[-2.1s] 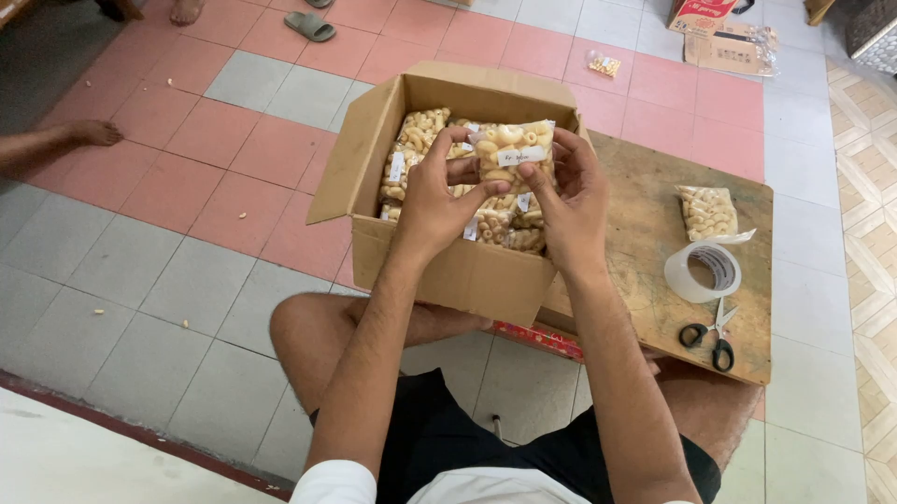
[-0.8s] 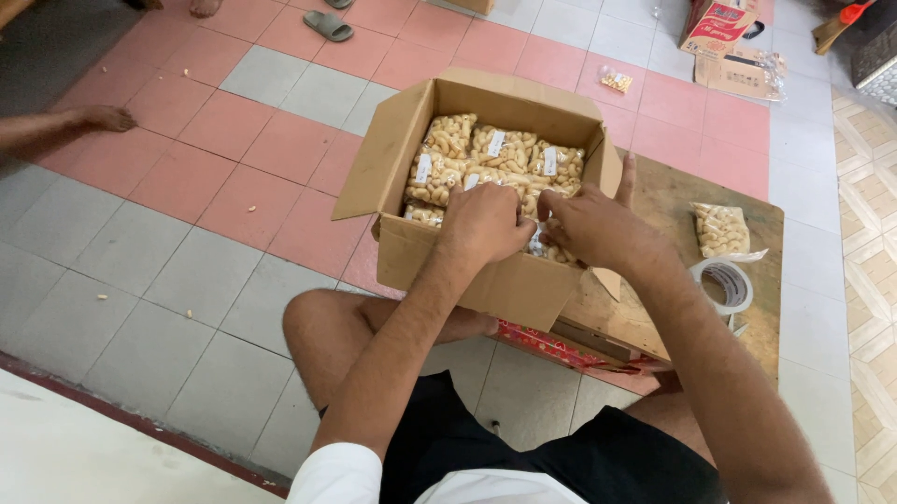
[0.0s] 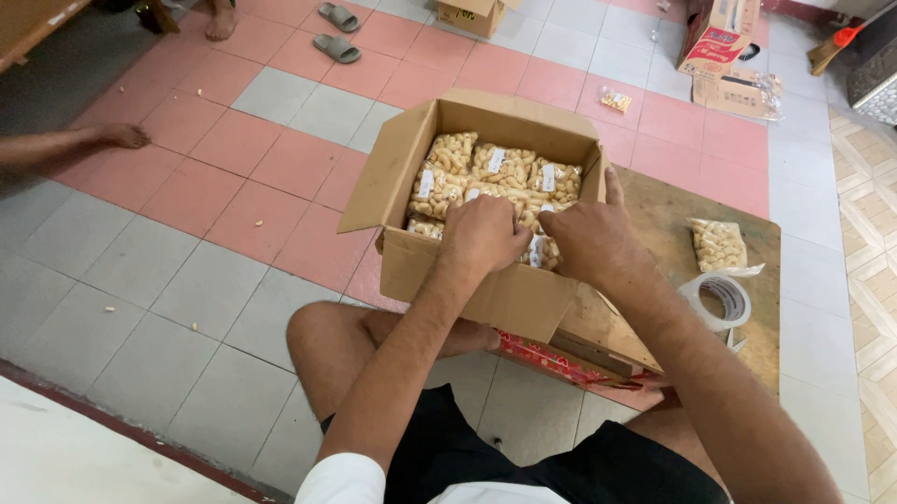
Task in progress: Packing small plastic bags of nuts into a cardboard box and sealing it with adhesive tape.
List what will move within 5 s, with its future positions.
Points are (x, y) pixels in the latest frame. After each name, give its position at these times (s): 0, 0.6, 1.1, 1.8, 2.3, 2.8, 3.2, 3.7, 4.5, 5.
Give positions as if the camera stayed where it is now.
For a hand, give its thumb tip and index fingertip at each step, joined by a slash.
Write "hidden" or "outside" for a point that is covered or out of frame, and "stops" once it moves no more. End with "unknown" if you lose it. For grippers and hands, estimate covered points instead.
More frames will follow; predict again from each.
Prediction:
left hand: (523, 233)/(508, 238) (526, 236)/(506, 248) (545, 252)/(559, 248) (564, 268)/(552, 270) (558, 257)/(537, 252) (556, 256)/(534, 247) (556, 257)/(532, 248) (560, 256)/(533, 249) (557, 256)/(533, 252) (549, 302)/(532, 256)
right hand: (560, 268)/(554, 238) (558, 246)/(550, 252) (551, 293)/(567, 255) (552, 289)/(567, 270) (551, 291)/(567, 267) (551, 290)/(566, 267) (552, 291)/(566, 267) (551, 291)/(566, 267) (604, 291)/(614, 239) (692, 265)/(717, 242)

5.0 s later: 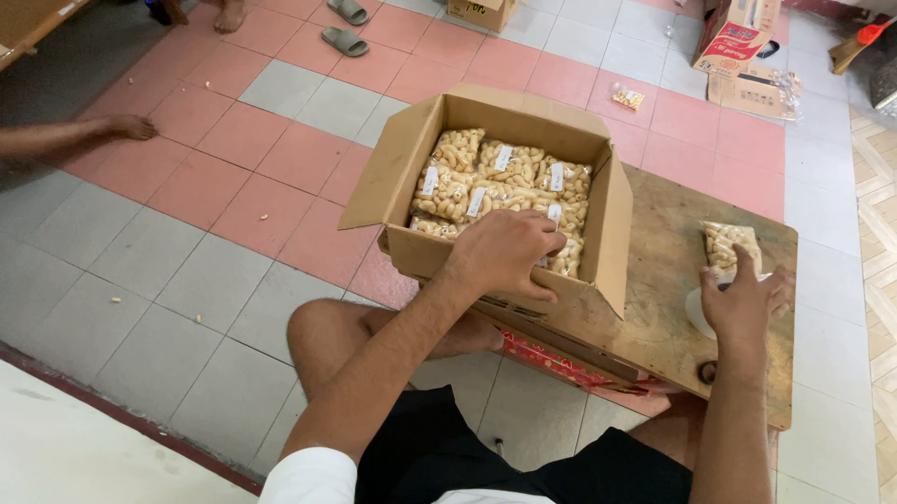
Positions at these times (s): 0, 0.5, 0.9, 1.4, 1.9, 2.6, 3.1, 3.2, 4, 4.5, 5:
small labelled plastic bag of nuts: (730, 246) (726, 245) (722, 246) (727, 245) (735, 236) (699, 251) (698, 250) (695, 250) (691, 211) (562, 188) (559, 206)
left hand: (556, 305)/(540, 257) (556, 303)/(535, 263) (557, 303)/(535, 263) (558, 304)/(535, 261) (559, 304)/(536, 261) (559, 305)/(536, 260) (559, 304)/(536, 262) (559, 304)/(536, 260) (575, 258)/(574, 209) (546, 186)/(540, 177) (547, 190)/(538, 185)
right hand: (707, 269)/(734, 246) (691, 275)/(702, 260) (685, 277)/(692, 266) (684, 279)/(699, 269) (694, 277)/(724, 256) (703, 278)/(713, 274) (701, 273)/(713, 272) (704, 274)/(710, 274) (684, 210)/(693, 225) (570, 190)/(603, 154) (558, 202)/(584, 184)

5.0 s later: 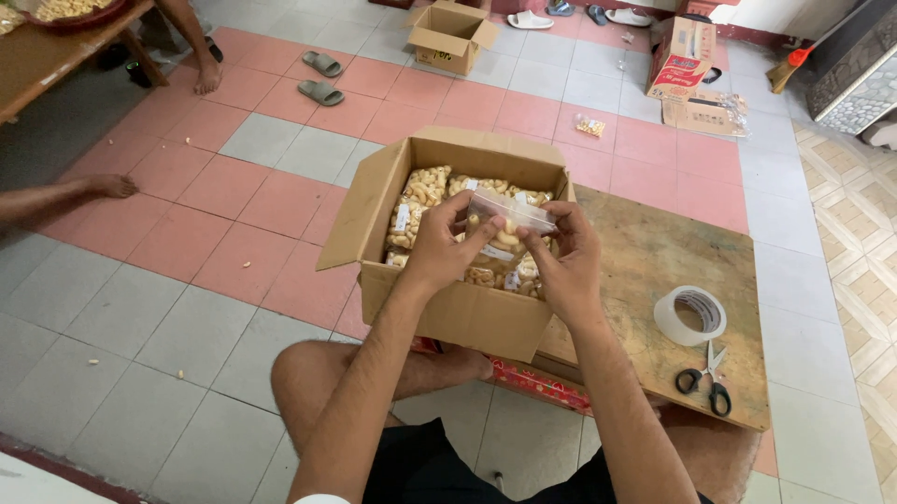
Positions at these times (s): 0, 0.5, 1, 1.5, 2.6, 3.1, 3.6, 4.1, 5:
small labelled plastic bag of nuts: (502, 235) (512, 247) (512, 247) (509, 245) (520, 224) (525, 223) (502, 210) (389, 248) (410, 248)
left hand: (503, 220)/(495, 216) (497, 213)/(496, 221) (490, 206)/(495, 225) (488, 200)/(496, 223) (518, 272)/(487, 167) (516, 256)/(506, 208) (512, 241)/(491, 195) (337, 270)/(321, 264) (361, 301)/(380, 303)
right hand: (515, 230)/(537, 213) (536, 222)/(567, 194) (544, 218)/(531, 220) (543, 222)/(527, 216) (499, 242)/(533, 217) (508, 234)/(533, 207) (510, 231)/(533, 189) (406, 257)/(406, 228) (436, 238)/(428, 235)

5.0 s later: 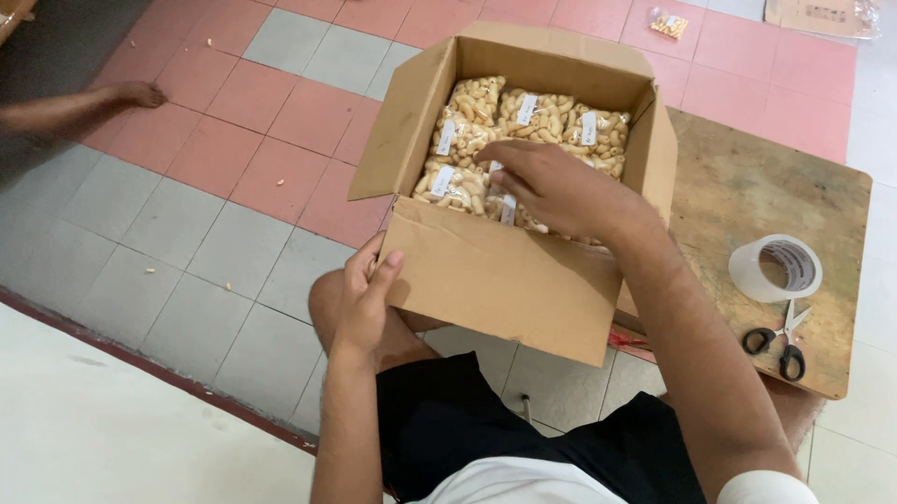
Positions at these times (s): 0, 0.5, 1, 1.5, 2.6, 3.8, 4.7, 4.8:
brown cardboard box with red logo: (521, 179) (523, 174) (537, 178) (585, 215) (647, 257) (639, 239) (630, 246) (628, 247)
crumpled strip of clear tape: hidden hidden (513, 40) (513, 40) (565, 81) (463, 193) stops
left hand: (402, 243)/(423, 246) (330, 232)/(413, 225) (453, 230)/(454, 178) (536, 319)/(534, 257) (604, 342)/(576, 267) (582, 341)/(567, 261) (503, 306)/(512, 239) (504, 325)/(515, 239)
right hand: (491, 171)/(480, 165) (690, 220)/(645, 223) (523, 284)/(553, 215) (607, 309)/(623, 273) (556, 66)/(560, 79) (496, 148)/(493, 132) (687, 382)/(726, 310) (711, 339)/(724, 314)

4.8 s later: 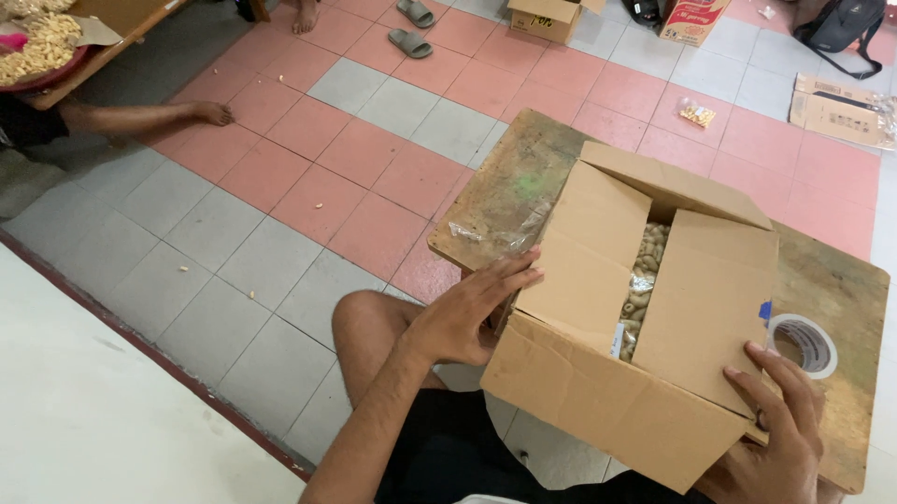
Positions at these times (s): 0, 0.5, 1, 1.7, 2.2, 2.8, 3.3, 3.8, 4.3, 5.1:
brown cardboard box with red logo: (645, 300) (654, 289) (656, 281) (653, 283) (653, 283) (653, 283) (655, 286) (656, 291) (650, 296) (664, 268)
left hand: (522, 354)/(543, 274) (544, 311)/(538, 275) (545, 289)/(564, 260) (579, 348)/(565, 267) (573, 351)/(560, 270) (573, 352)/(562, 270) (569, 351)/(560, 268) (564, 347)/(561, 264) (613, 377)/(656, 329) (644, 341)/(673, 295)
right hand: (719, 395)/(732, 372) (746, 407)/(782, 362) (750, 352)/(751, 320) (762, 242)/(783, 219) (766, 241)/(796, 196) (777, 250)/(750, 248) (746, 261)/(753, 234) (718, 305)/(765, 247) (697, 317)/(700, 269) (651, 354)/(723, 281)

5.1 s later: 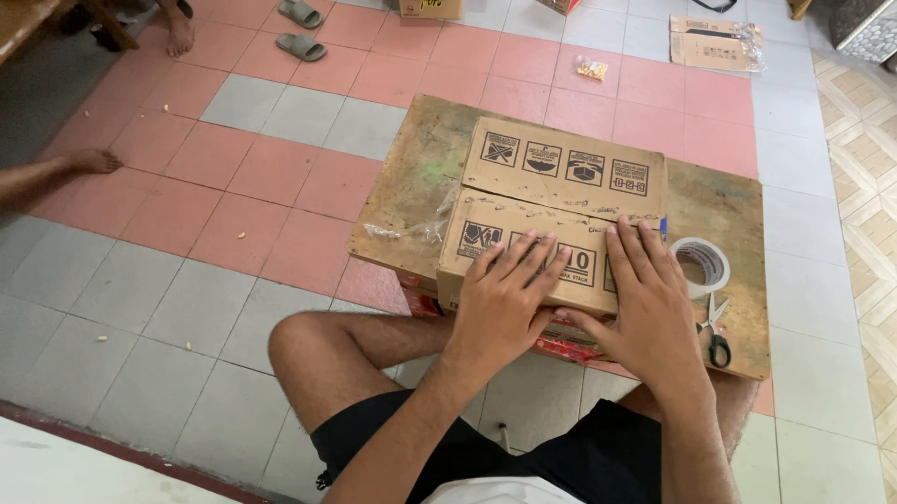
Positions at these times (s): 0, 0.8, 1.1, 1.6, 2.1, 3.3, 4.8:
roll of clear adhesive tape: (698, 266) (696, 270) (699, 266) (698, 222) (565, 226) (586, 213) (536, 218)
left hand: (556, 299)/(568, 251) (560, 309)/(567, 250) (558, 310)/(567, 251) (562, 277)/(570, 220) (558, 257)/(555, 175) (541, 230)/(534, 208) (527, 218)/(521, 166)
right hand: (563, 310)/(608, 227) (682, 305)/(690, 279) (699, 290)/(702, 273) (755, 253)/(736, 201) (597, 257)/(601, 184) (653, 226)/(594, 193) (596, 226)/(553, 250)

